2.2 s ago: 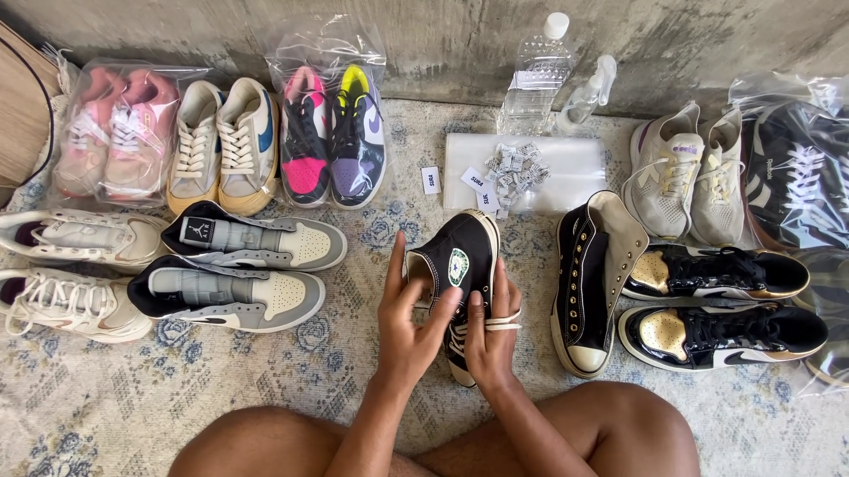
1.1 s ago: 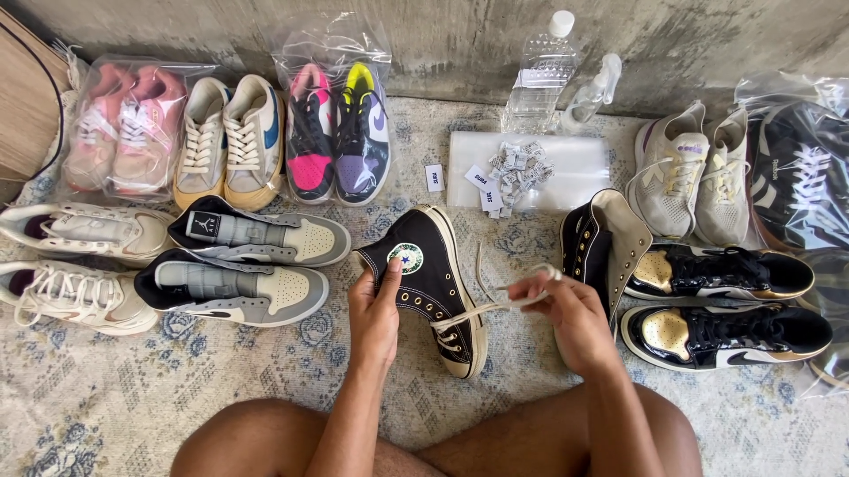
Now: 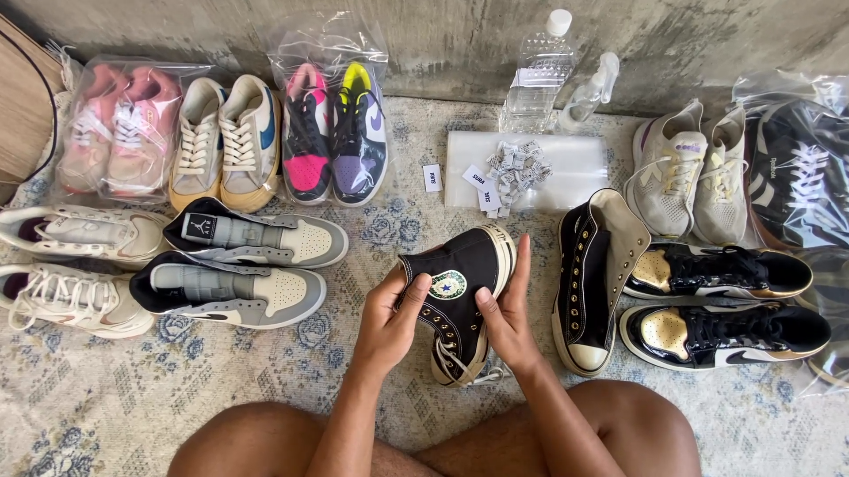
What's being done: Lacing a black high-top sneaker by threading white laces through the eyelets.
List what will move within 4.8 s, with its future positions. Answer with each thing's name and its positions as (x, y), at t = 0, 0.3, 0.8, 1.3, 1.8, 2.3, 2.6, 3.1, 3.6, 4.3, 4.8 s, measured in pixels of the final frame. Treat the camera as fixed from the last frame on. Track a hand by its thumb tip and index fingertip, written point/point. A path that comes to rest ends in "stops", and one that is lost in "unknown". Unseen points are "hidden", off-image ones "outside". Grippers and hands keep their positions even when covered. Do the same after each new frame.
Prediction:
black high-top sneaker: (459, 294) (456, 297) (449, 295) (449, 287) (452, 295) (448, 278) (442, 263) (413, 258) (369, 264) (370, 250) (363, 244)
left hand: (424, 280)/(438, 275) (418, 272)/(430, 272) (413, 275)/(401, 250) (400, 266)/(386, 259) (386, 266)/(388, 279) (474, 321)/(427, 262) (435, 294)/(420, 257) (409, 289)/(384, 241) (357, 265)/(314, 234) (384, 261)/(306, 223) (388, 271)/(284, 223)
right hand: (486, 291)/(528, 240) (473, 302)/(494, 258) (455, 313)/(525, 255) (472, 318)/(497, 276) (460, 335)/(503, 287) (440, 329)/(492, 288) (429, 343)/(474, 279) (416, 354)/(432, 283) (397, 357)/(425, 292) (406, 346)/(417, 288) (410, 339)/(420, 289)

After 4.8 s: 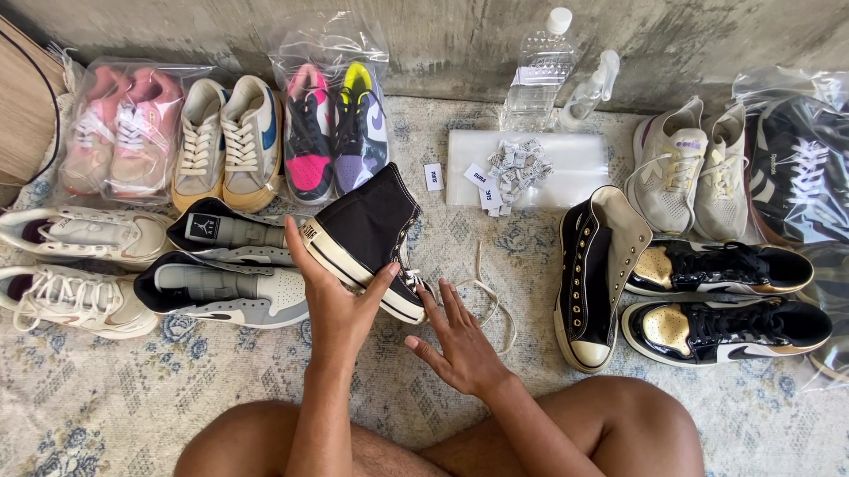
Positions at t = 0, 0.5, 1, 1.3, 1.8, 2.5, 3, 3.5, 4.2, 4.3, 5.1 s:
black high-top sneaker: (366, 244) (436, 287) (447, 328) (443, 345) (450, 351) (468, 351) (476, 350) (474, 345) (473, 313) (472, 297) (458, 303)
left hand: (391, 271)/(289, 222) (414, 266)/(358, 209) (408, 254)/(409, 223) (424, 263)/(434, 241) (446, 270)/(456, 262) (439, 264)/(461, 274) (445, 316)/(465, 295) (432, 285)/(428, 240) (451, 276)/(465, 260) (444, 274)/(462, 260) (403, 271)/(417, 265)
right hand: (413, 339)/(422, 289) (488, 305)/(530, 255) (465, 310)/(467, 255) (462, 302)/(466, 252) (491, 286)/(511, 245) (508, 266)/(499, 254) (517, 263)/(509, 251) (519, 262)/(511, 250) (528, 257)/(520, 241) (531, 261)/(527, 245) (467, 340)/(482, 286)

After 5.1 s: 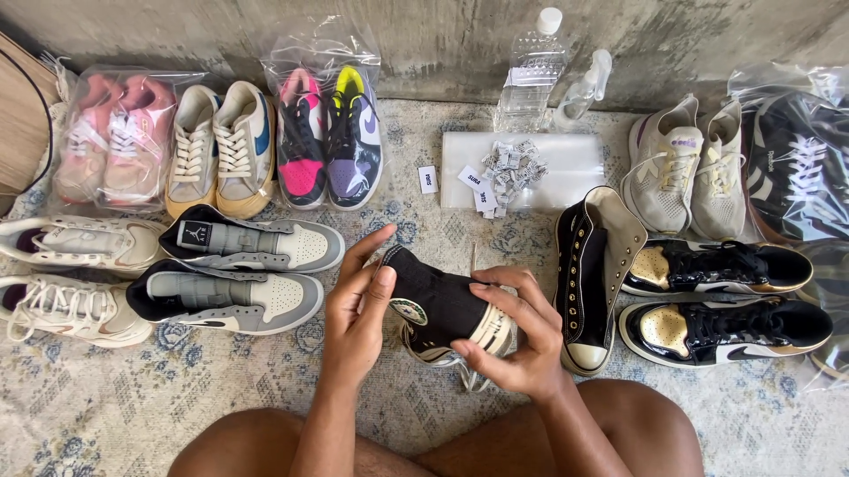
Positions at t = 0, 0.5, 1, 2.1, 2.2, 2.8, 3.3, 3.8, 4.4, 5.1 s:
black high-top sneaker: (447, 307) (444, 275) (411, 262) (370, 250) (377, 254) (398, 261) (403, 254) (396, 258) (409, 269) (403, 272)
white shoelace: (467, 372) (467, 372) (467, 372) (467, 372) (467, 372) (467, 372) (467, 372) (434, 301) (433, 316) (422, 315)
left hand: (390, 276)/(405, 269) (465, 307)/(445, 264) (373, 274)/(380, 254) (342, 263)/(295, 246) (320, 262)/(290, 247) (342, 267)/(365, 233) (397, 254)/(358, 241) (409, 270)/(360, 244) (416, 264)/(367, 247) (422, 257)/(370, 256)
right hand: (456, 344)/(471, 289) (479, 336)/(482, 273) (424, 403)/(437, 294) (442, 301)/(456, 260) (456, 299)/(474, 254) (471, 305)/(497, 254) (460, 309)/(472, 273) (463, 301)/(465, 283) (448, 312)/(457, 309) (437, 318)/(447, 316)

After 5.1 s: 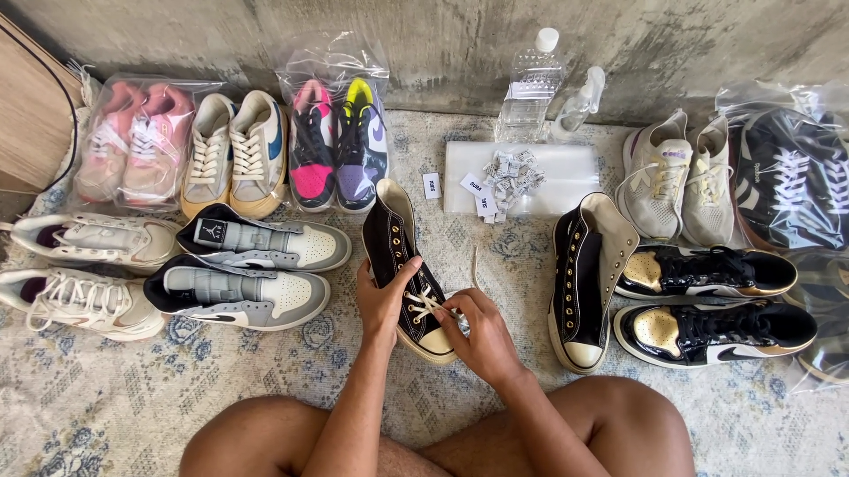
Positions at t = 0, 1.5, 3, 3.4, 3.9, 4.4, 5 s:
black high-top sneaker: (406, 272) (410, 287) (420, 307) stops
white shoelace: (426, 305) (405, 364) outside (319, 366) (377, 352) (446, 358) (476, 332)
left hand: (424, 257)/(374, 257) (427, 290)/(383, 266) (406, 312)/(417, 331) (320, 259)/(323, 280) (326, 288)/(332, 303) (439, 323)/(442, 334) (441, 304)/(452, 306)
right hand: (438, 315)/(447, 314) (437, 364)/(469, 391) (438, 291)/(462, 332) (468, 293)/(479, 323) (485, 311)/(495, 337) (504, 309)/(513, 311) (468, 324)/(460, 352)

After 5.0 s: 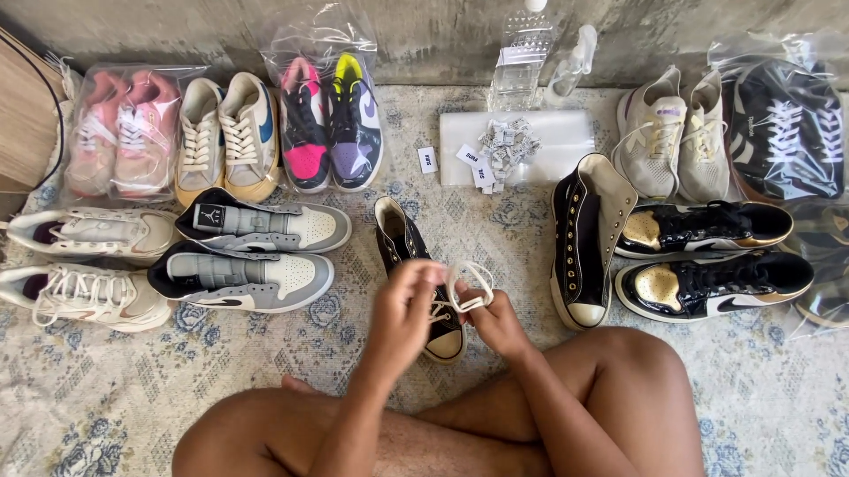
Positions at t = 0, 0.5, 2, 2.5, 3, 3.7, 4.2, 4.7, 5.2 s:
white shoelace: (464, 291) (445, 298) (453, 281) (459, 296) (433, 311) (432, 314) (426, 313) (413, 307) (404, 307)
left hand: (434, 278)/(445, 279) (414, 294)/(405, 300) (428, 290)/(433, 289) (449, 314)/(457, 310) (414, 308)/(408, 327) (426, 318)/(426, 322) (408, 302)/(414, 308) (333, 275)/(333, 300) (190, 286)/(219, 310)
right hand: (464, 299)/(457, 326) (470, 286)/(467, 285) (494, 269)/(489, 274) (463, 312)/(443, 283) (446, 300)/(462, 340) (439, 325)/(441, 324) (444, 321)/(442, 315) (456, 298)/(455, 306) (521, 267)/(517, 288)

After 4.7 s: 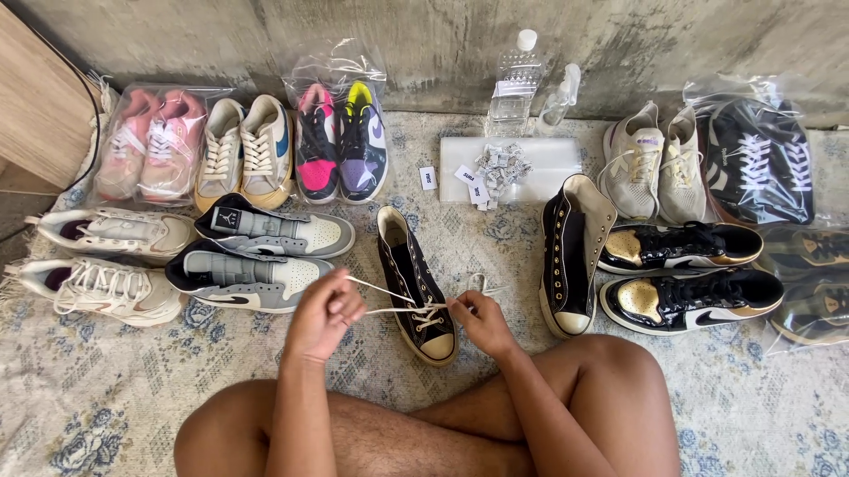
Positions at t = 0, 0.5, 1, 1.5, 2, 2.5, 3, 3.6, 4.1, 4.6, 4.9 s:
white shoelace: (411, 307) (402, 302) (418, 320) (427, 321) (424, 317) (420, 314) (418, 311) (418, 319) stops
left hand: (339, 272)/(338, 295) (212, 272)/(236, 294) (397, 321)/(378, 323) (409, 336)/(408, 340) (394, 327)/(395, 327) (401, 309)/(401, 317) (374, 294)/(378, 302) (387, 339)/(389, 343) (376, 346)/(358, 345) (411, 321)/(406, 323) (411, 331)/(406, 335)
right hand: (452, 303)/(451, 311) (512, 272)/(507, 291) (436, 307)/(453, 301) (439, 321)/(443, 327) (451, 312)/(456, 319) (450, 306)/(453, 323) (479, 288)/(478, 304) (449, 312)/(447, 317) (475, 294)/(483, 312) (431, 315)/(437, 309) (432, 320)/(440, 319)

